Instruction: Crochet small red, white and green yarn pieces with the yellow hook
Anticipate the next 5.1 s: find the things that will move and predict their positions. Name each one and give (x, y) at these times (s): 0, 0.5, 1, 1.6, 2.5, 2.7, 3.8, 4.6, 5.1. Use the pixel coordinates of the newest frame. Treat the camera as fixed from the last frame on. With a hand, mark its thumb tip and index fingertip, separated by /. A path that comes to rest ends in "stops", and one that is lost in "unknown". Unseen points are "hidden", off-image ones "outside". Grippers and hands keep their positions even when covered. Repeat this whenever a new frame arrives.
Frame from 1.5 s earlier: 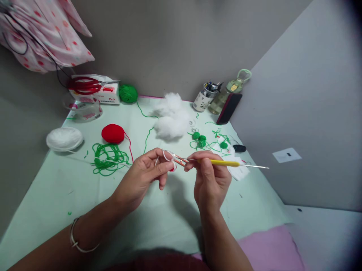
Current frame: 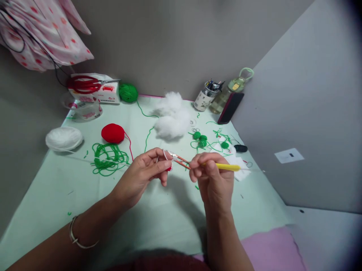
yellow crochet hook: (225, 166) (223, 169) (218, 169) (209, 171) (213, 158) (220, 164) (218, 166) (213, 160) (221, 166)
white yarn strand: (165, 154) (165, 155) (166, 155) (164, 150) (155, 149) (154, 150) (162, 149) (166, 152) (166, 153)
left hand: (175, 161)/(170, 162) (175, 161)/(172, 162) (176, 162)/(173, 163) (176, 160)/(176, 144) (174, 162)/(168, 137) (174, 163)/(168, 138) (173, 161)/(173, 145) (176, 161)/(178, 148) (175, 162)/(176, 149)
right hand: (205, 159)/(198, 161) (202, 160)/(194, 164) (197, 162)/(189, 164) (188, 163)/(184, 160) (197, 157)/(189, 159) (197, 162)/(188, 163) (194, 163)/(184, 163) (193, 158)/(184, 159) (197, 164)/(187, 164)

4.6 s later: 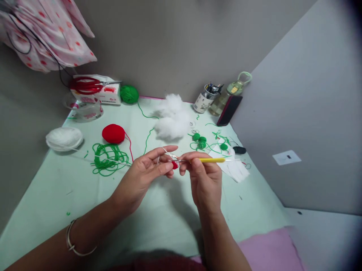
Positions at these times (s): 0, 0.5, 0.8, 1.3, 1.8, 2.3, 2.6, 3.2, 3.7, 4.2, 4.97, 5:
yellow crochet hook: (212, 160) (219, 166) (205, 202) (210, 176) (208, 170) (210, 165) (212, 157) (204, 209) (213, 158) (193, 224) (193, 217) (200, 212)
white yarn strand: (166, 152) (166, 153) (162, 153) (162, 150) (166, 153) (166, 154) (168, 154) (160, 153) (163, 152) (158, 154) stops
left hand: (175, 161)/(177, 148) (174, 162)/(175, 149) (173, 164)/(172, 149) (174, 163)/(171, 144) (175, 163)/(177, 148) (175, 161)/(176, 148) (175, 162)/(178, 152) (173, 162)/(170, 146) (173, 162)/(173, 148) (171, 163)/(168, 147) stops
right hand: (193, 158)/(184, 159) (197, 164)/(186, 164) (180, 179)/(172, 174) (183, 169)/(174, 167) (187, 163)/(179, 162) (190, 162)/(182, 162) (197, 157)/(187, 159) (179, 180)/(170, 175) (196, 158)/(187, 160) (175, 181)/(165, 181) (176, 178)/(166, 178) (178, 178)/(169, 177)

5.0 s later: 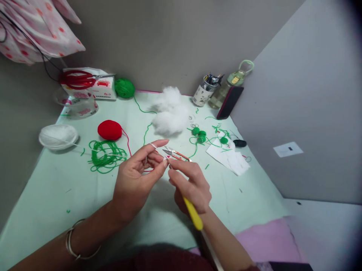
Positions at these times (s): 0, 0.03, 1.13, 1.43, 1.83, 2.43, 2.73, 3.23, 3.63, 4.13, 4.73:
yellow crochet hook: (193, 214) (200, 208) (210, 152) (213, 158) (194, 201) (175, 202) (195, 188) (184, 196) (210, 165) (202, 158) (215, 159)
white yarn strand: (157, 149) (158, 149) (160, 147) (160, 148) (156, 149) (154, 146) (156, 145) (161, 147) (157, 144) (166, 151) (163, 147)
left hand: (169, 159)/(167, 143) (169, 159)/(167, 143) (169, 155)/(170, 143) (169, 156)/(169, 146) (164, 156)/(165, 151) (166, 153)/(164, 144) (167, 154)/(165, 141) (171, 157)/(170, 143) (170, 156)/(169, 139) (172, 159)/(177, 147) (170, 156)/(173, 144)
right hand: (175, 174)/(165, 175) (178, 174)/(168, 173) (193, 150)/(187, 153) (191, 155)/(183, 157) (173, 172)/(162, 169) (166, 171)/(154, 170) (175, 164)/(165, 163) (170, 169)/(164, 163) (186, 159)/(180, 157) (185, 156)/(180, 156) (190, 157)/(183, 156)

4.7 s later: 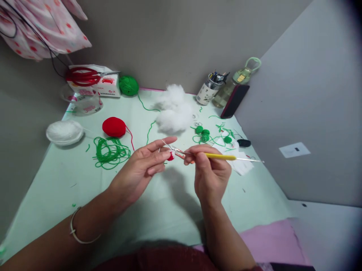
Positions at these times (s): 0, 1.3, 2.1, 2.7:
yellow crochet hook: (221, 157) (200, 174) (203, 164) (201, 167)
left hand: (174, 153)/(177, 141) (176, 153)/(175, 140) (178, 152)/(175, 137) (176, 151)/(170, 135)
right hand: (194, 154)/(187, 153) (180, 158)/(173, 154) stops

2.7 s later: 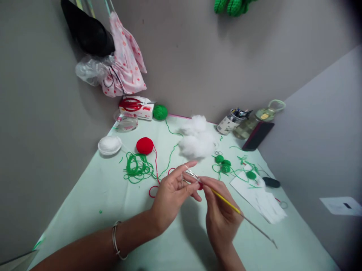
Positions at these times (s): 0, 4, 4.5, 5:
yellow crochet hook: (227, 202) (261, 217) (215, 203) (209, 217)
small red and white crochet piece: (200, 185) hidden (210, 234) (206, 250)
loose tangle of green yarn: (139, 167) (158, 164) (163, 168) (154, 168)
white yarn strand: (188, 169) (179, 222) (170, 225) (166, 243)
left hand: (203, 181)/(196, 163) (134, 215)/(126, 219) (150, 186)/(146, 195) (172, 210)/(164, 215)
right hand: (205, 186)/(201, 181) (258, 255)/(240, 260) (205, 214)/(193, 208) (199, 228)/(192, 230)

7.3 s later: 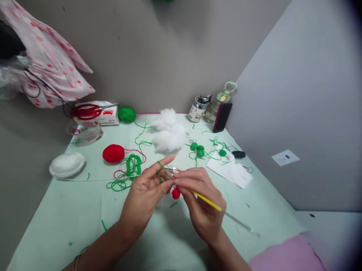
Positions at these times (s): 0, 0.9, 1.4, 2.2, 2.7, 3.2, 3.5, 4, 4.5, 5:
yellow crochet hook: (210, 202) (220, 196) (195, 227) (215, 175) (224, 179) (225, 203) (219, 224) (216, 177) (216, 180) (207, 186)
small red and white crochet piece: (175, 192) (174, 188) (175, 189) (179, 185) (175, 186) (172, 185) (175, 188) (183, 187) (180, 186) (181, 185)
left hand: (179, 178)/(173, 156) (176, 180)/(172, 155) (181, 181)/(178, 161) (179, 181)/(177, 163) (177, 183)/(178, 166) (174, 184)/(176, 168) (177, 186)/(175, 174) (181, 186)/(179, 162) (177, 185)/(178, 167) (169, 178)/(174, 168)
right hand: (181, 186)/(173, 183) (194, 188)/(186, 185) (182, 189)/(174, 184) (198, 173)/(191, 175) (204, 179)/(194, 184) (194, 191)/(184, 194) (187, 199)/(178, 193) (200, 177)/(193, 180) (193, 177)/(185, 181) (185, 181)/(178, 183)

